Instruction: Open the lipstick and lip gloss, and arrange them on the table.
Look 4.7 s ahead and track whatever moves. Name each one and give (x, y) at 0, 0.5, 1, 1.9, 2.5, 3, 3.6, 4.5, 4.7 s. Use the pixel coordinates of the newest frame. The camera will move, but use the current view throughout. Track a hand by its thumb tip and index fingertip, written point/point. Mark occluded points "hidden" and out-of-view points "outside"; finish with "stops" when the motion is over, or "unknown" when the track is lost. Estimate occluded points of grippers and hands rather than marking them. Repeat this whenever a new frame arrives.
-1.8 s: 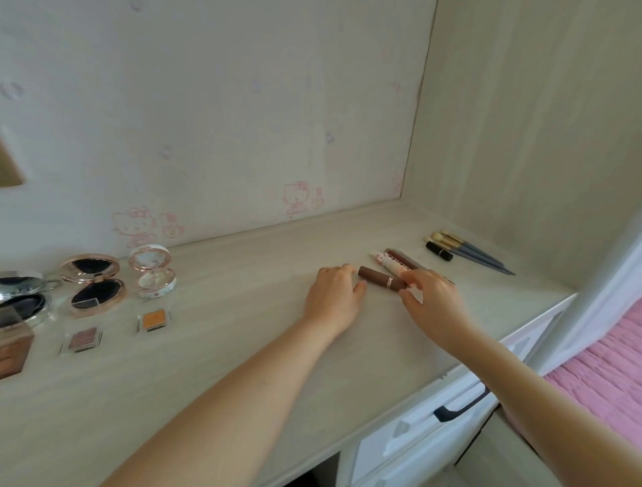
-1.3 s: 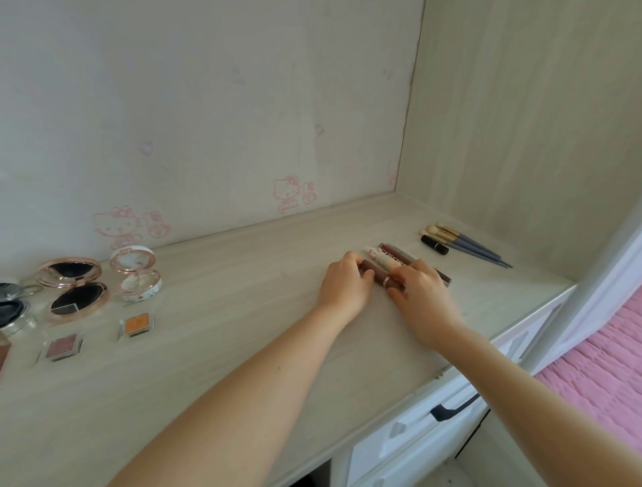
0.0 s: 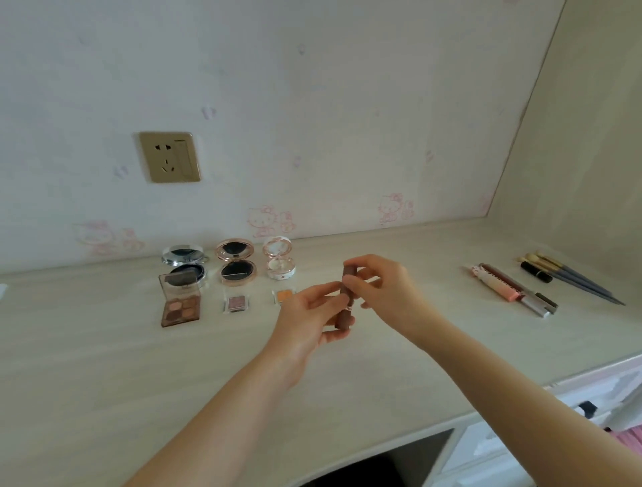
brown and rose-gold lipstick: (344, 309) (259, 311) (247, 345) (236, 354) (231, 332) (219, 327) (286, 275) (312, 251) (308, 252)
brown lipstick cap: (348, 282) (279, 306) (255, 340) (251, 346) (278, 329) (279, 326) (337, 273) (327, 252) (325, 253)
left hand: (346, 298)/(350, 289) (269, 314)/(273, 315) (252, 348)/(259, 333) (255, 355)/(245, 350) (234, 337)/(231, 341) (214, 322)/(234, 324) (290, 269)/(292, 271) (308, 245)/(311, 244) (304, 247)/(307, 244)
right hand: (345, 276)/(342, 267) (293, 299)/(291, 291) (265, 341)/(257, 336) (262, 346)/(255, 338) (277, 336)/(280, 323) (277, 332)/(274, 323) (334, 278)/(331, 265) (326, 259)/(326, 250) (323, 259)/(324, 249)

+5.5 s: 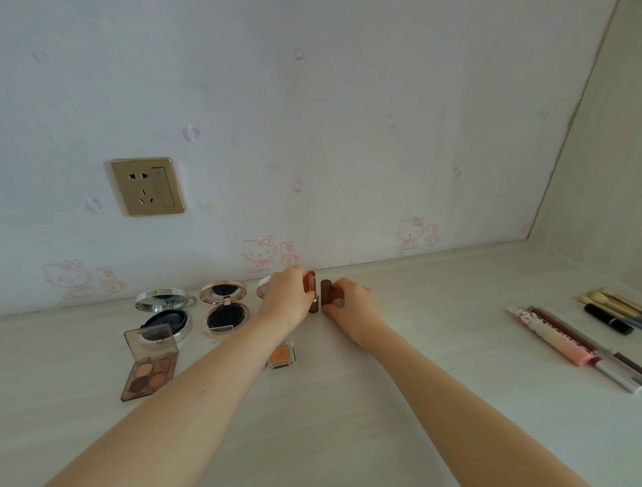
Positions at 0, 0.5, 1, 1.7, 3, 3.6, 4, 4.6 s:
black lipstick: (614, 322) (614, 322) (614, 322) (614, 322) (583, 303) (467, 325) (380, 358) (268, 409)
black lipstick cap: (598, 313) (598, 313) (598, 313) (598, 313) (564, 288) (459, 304) (393, 336) (290, 395)
left hand: (309, 290)/(309, 285) (293, 282)/(298, 264) (405, 331)/(406, 315) (572, 318)/(564, 305) (571, 290)/(545, 278) (468, 317)/(468, 318) (389, 350)/(396, 345) (274, 417)/(270, 418)
right hand: (329, 304)/(329, 291) (371, 325)/(366, 300) (510, 368)/(498, 334) outside/(640, 330) (594, 317)/(588, 308) (486, 313)/(484, 298) (406, 328)/(390, 319) (300, 399)/(291, 387)

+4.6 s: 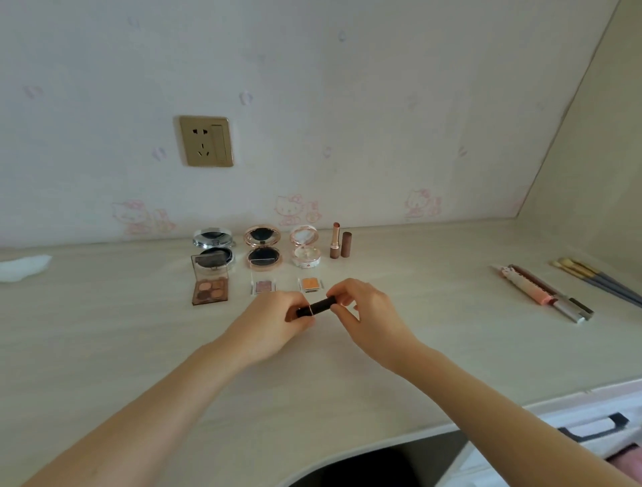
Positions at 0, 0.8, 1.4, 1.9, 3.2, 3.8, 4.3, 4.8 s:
black lipstick: (309, 310) (283, 319) (281, 323) (270, 313) (344, 247) (338, 258) stops
black lipstick cap: (324, 304) (300, 317) (296, 321) (302, 312) (372, 255) (351, 261) stops
left hand: (313, 316)/(310, 317) (284, 325)/(286, 318) (293, 321)/(280, 326) (285, 322)/(275, 315) (346, 244)/(345, 242) (334, 255)/(341, 256) (333, 252)/(339, 250) (333, 249)/(339, 249)
right hand: (333, 305)/(326, 296) (304, 320)/(299, 314) (299, 319)/(292, 316) (311, 320)/(303, 305) (368, 261)/(368, 249) (351, 267)/(350, 260) (350, 263)/(350, 255) (354, 263)/(357, 250)

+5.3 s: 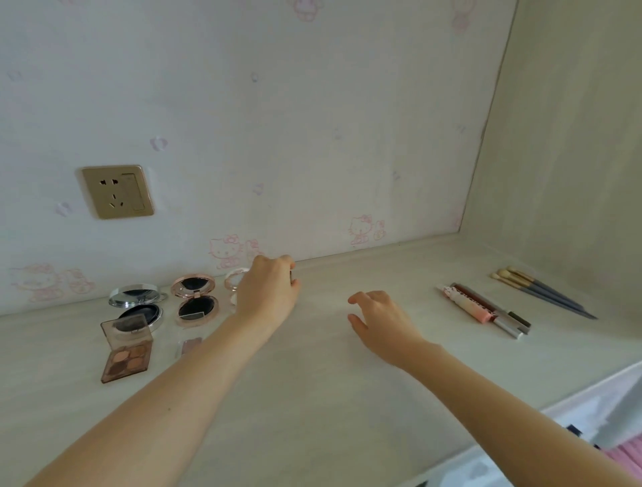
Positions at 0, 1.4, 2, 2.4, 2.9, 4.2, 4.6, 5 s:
pink lip gloss with white bunny cap: (466, 304) (463, 301) (453, 290) (420, 299) (337, 321) (224, 365) (221, 368) (222, 371)
left hand: (292, 274)/(292, 261) (458, 291)/(435, 276) (444, 273)/(426, 264) (430, 306)/(429, 301) (347, 331)/(345, 315) (212, 384)/(218, 379) stops
right hand: (350, 309)/(350, 293) (481, 311)/(464, 287) (465, 309)/(470, 292) (429, 323)/(436, 316) (343, 319)/(355, 304) (222, 371)/(231, 334) (223, 364)/(228, 348) (230, 358)/(239, 335)

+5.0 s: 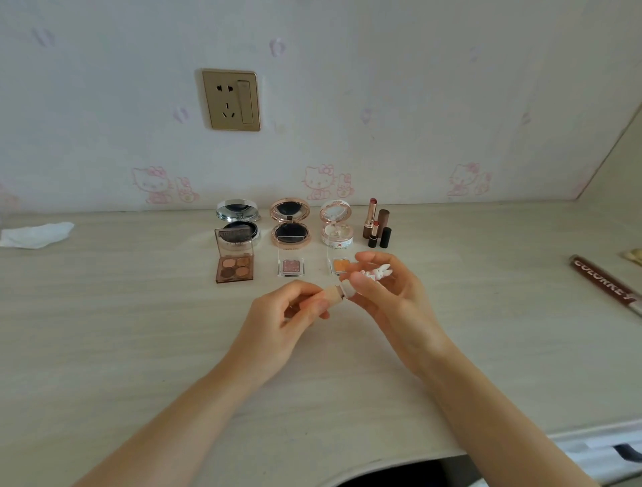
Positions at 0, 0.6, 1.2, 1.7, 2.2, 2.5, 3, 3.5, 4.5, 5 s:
pink lip gloss with white bunny cap: (337, 292) (338, 292) (337, 291) (336, 291) (339, 289) (342, 292) (374, 293) (393, 286) (372, 283) (376, 282)
left hand: (325, 300)/(329, 299) (324, 301)/(328, 300) (325, 298)/(329, 298) (323, 298)/(328, 296) (325, 297)/(332, 300) (327, 302)/(333, 301) (376, 318)/(373, 293) (424, 317)/(407, 308) (395, 303)/(392, 277) (395, 307)/(393, 276)
right hand: (348, 281)/(354, 261) (348, 287)/(356, 252) (350, 287)/(354, 260) (349, 281)/(355, 257) (359, 272)/(357, 262) (366, 265)/(364, 263) (383, 250)/(383, 265) (373, 254)/(393, 264) (358, 257)/(370, 263) (372, 247)/(384, 265)

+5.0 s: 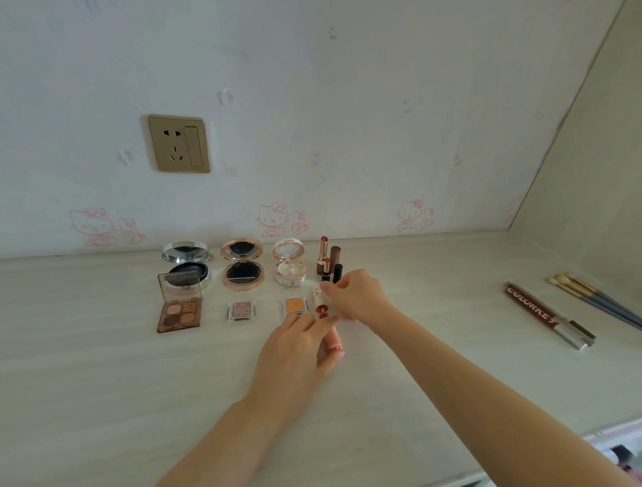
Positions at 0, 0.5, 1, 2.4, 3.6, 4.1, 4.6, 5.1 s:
dark red COLORKEY lip gloss: (545, 315) (545, 315) (545, 315) (539, 324) (307, 328) (248, 349) (246, 359) (252, 360)
left hand: (344, 347)/(342, 315) (377, 344)/(379, 324) (500, 333)/(505, 321) (520, 311)/(525, 314) (301, 339)/(295, 331) (233, 367)/(232, 354) (231, 371)/(231, 358) (234, 369)/(233, 351)
right hand: (324, 284)/(336, 302) (426, 324)/(423, 314) (555, 346)/(546, 333) (565, 332)/(567, 326) (342, 319)/(334, 328) (280, 337)/(272, 349) (279, 357)/(265, 350) (295, 355)/(280, 345)

